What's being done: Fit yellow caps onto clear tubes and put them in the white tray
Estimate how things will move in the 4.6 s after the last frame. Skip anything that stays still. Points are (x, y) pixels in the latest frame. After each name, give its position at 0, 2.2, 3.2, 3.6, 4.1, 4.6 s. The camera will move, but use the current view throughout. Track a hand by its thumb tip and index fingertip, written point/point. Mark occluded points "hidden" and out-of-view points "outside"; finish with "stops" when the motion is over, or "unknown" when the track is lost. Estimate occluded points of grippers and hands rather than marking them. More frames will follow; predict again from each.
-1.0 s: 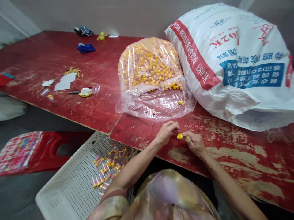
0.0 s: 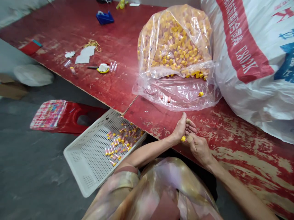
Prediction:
yellow cap with pink tip: hidden (176, 96) (195, 142) (183, 140) hidden hidden
clear tube: hidden (274, 136) (202, 145) (187, 141) hidden hidden
left hand: (183, 112)/(194, 127) (178, 96)/(179, 93) (207, 129)/(212, 124) (192, 115)/(195, 128) (140, 130)/(136, 132) (160, 102)/(160, 105)
right hand: (188, 136)/(188, 143) (269, 131)/(273, 128) (199, 147)/(195, 143) (183, 142)/(183, 139) (277, 127)/(273, 126) unknown

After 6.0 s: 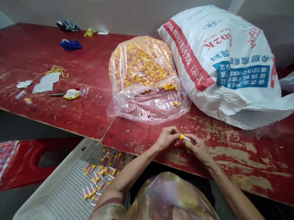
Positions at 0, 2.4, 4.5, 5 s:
right hand: (184, 142)/(182, 137) (237, 120)/(241, 119) unknown

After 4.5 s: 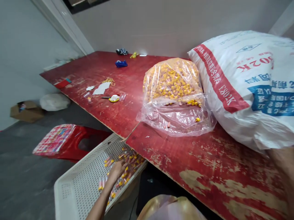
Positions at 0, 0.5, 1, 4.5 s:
left hand: (128, 162)/(126, 166) (166, 107)/(167, 108) (169, 106)/(170, 106) (183, 127)/(180, 126)

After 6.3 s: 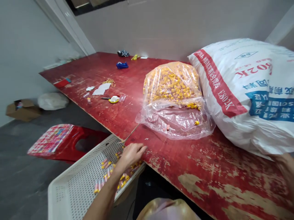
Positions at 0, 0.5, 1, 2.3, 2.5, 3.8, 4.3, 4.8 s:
yellow cap with pink tip: hidden hidden hidden (176, 115) (176, 115) (176, 115) (178, 118) (180, 121)

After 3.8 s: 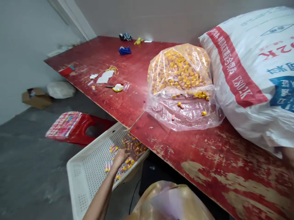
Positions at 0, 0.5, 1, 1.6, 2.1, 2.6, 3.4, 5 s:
yellow cap with pink tip: (180, 105) (183, 107) (185, 110) (229, 149) (213, 144) (211, 145) (208, 146) hidden
clear tube: hidden hidden hidden (244, 166) (227, 158) (225, 160) (218, 155) hidden
left hand: (131, 151)/(127, 154) (179, 107)/(182, 107) (189, 111)/(187, 110) (232, 150)/(225, 147) (214, 143)/(208, 141) (212, 145)/(207, 142) (212, 148)/(209, 145) (160, 122)/(158, 127)

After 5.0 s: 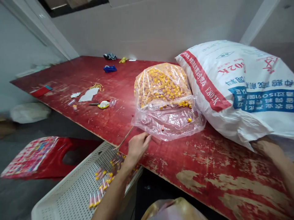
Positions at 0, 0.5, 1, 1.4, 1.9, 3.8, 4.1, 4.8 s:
yellow cap with pink tip: hidden (163, 106) (196, 145) (189, 146) (196, 157) hidden hidden hidden
clear tube: hidden (238, 154) (212, 152) (209, 156) (207, 159) hidden hidden hidden
clear tube: hidden hidden hidden hidden hidden hidden (240, 162) (203, 154)
left hand: (150, 134)/(149, 139) (165, 107)/(164, 108) (198, 149)/(197, 146) (192, 149)/(188, 147) (200, 162)/(196, 150) (164, 109)/(166, 110) (166, 104)/(168, 106) (199, 154)/(197, 150)

